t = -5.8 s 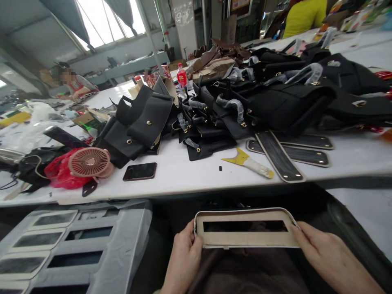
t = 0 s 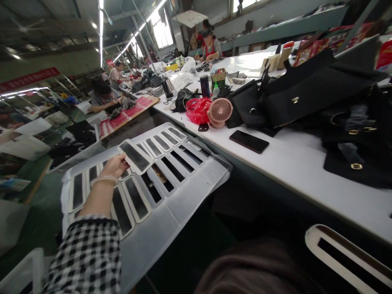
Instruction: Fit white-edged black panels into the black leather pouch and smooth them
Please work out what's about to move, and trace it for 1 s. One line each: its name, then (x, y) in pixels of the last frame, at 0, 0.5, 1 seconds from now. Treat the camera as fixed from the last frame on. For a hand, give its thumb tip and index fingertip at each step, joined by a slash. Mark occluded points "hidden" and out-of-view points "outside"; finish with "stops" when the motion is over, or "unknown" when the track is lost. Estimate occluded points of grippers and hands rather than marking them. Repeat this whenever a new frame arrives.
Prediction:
white-edged black panel with attached leather: (135, 157) (332, 202) hidden
left hand: (127, 152)/(130, 151) (310, 177)/(294, 180) (351, 202)/(342, 203)

